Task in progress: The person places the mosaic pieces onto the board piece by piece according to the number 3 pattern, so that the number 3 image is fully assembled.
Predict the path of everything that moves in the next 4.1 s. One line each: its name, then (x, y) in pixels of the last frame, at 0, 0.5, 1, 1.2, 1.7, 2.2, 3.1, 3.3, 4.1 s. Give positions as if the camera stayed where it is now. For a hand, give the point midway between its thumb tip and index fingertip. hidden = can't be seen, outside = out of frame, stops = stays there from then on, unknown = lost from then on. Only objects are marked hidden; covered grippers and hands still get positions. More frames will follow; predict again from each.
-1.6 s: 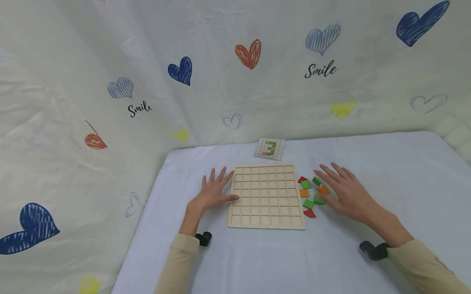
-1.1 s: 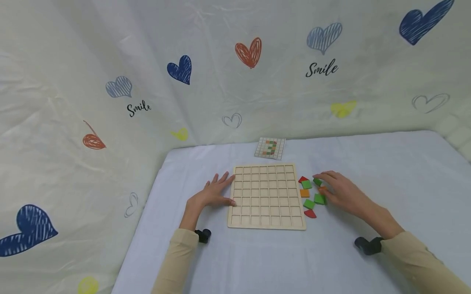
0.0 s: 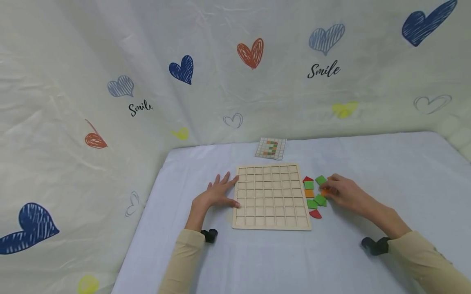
orange square tile: (325, 193) (313, 192) (288, 182) (281, 182) (269, 177) (261, 176) stops
right hand: (330, 194) (320, 190) (296, 183) (289, 182) (277, 177) (269, 176) (265, 177) (267, 175) (287, 174)

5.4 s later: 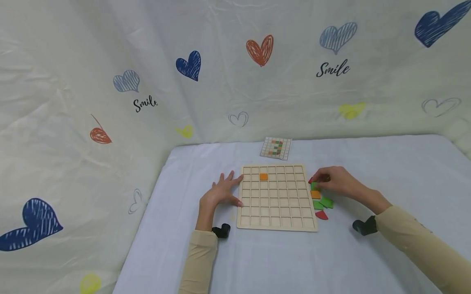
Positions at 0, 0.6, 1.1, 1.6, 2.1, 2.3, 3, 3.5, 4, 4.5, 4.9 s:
green square tile: (314, 185) (313, 183) (301, 178) (288, 175) (277, 175) (275, 176) stops
right hand: (320, 186) (319, 180) (309, 178) (296, 176) (285, 176) (283, 176) (280, 177) (281, 177) (296, 174) (312, 175) (319, 179)

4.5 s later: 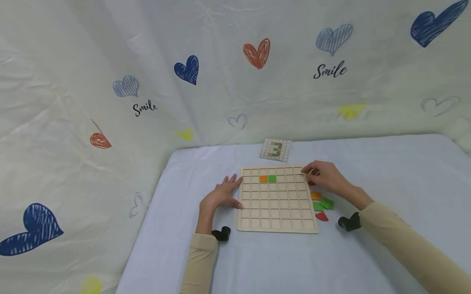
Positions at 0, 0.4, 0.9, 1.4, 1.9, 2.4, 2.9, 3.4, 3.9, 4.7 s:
red quarter-circle tile: (313, 181) (313, 181) (313, 182) (312, 179) (307, 175) (298, 177) (285, 177) (280, 177) stops
right hand: (311, 176) (319, 180) (319, 183) (317, 181) (311, 177) (303, 175) (291, 176) (285, 177) (286, 176) (305, 177)

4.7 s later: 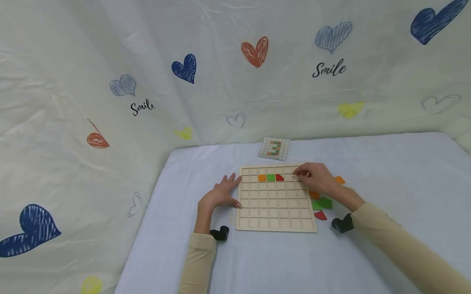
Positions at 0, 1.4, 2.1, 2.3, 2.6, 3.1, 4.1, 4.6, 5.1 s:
green square tile: (325, 203) (324, 201) (324, 198) (319, 196) (310, 191) (299, 187) (282, 184) stops
right hand: (303, 177) (327, 203) (329, 195) (326, 193) (319, 191) (307, 189) (290, 184) (289, 186) (293, 184)

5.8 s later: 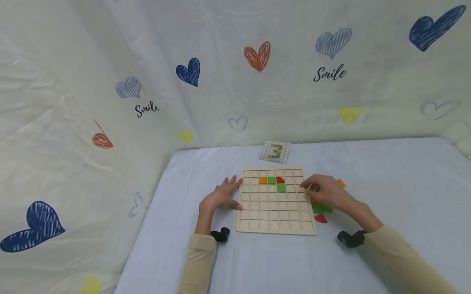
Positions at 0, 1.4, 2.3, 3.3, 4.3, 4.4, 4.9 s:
orange square tile: (314, 200) (316, 197) (306, 193) (286, 194) (282, 195) stops
right hand: (310, 191) (321, 199) (314, 194) (294, 195) (291, 196) (292, 194) (306, 193)

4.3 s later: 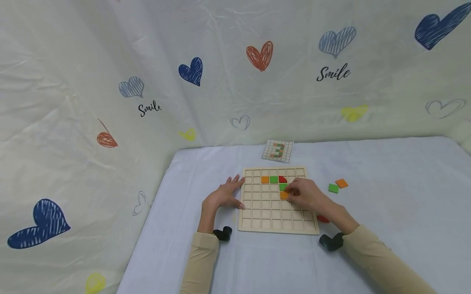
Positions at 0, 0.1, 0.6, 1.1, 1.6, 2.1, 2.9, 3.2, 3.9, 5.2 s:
green square tile: (319, 209) (319, 209) (319, 209) (319, 209) (319, 209) (319, 207) (317, 203) (308, 200) (285, 195) (274, 195)
right hand: (293, 196) (294, 194) (308, 193) (319, 198) (325, 207) (325, 210) (322, 200) (315, 198) (294, 195) (283, 195)

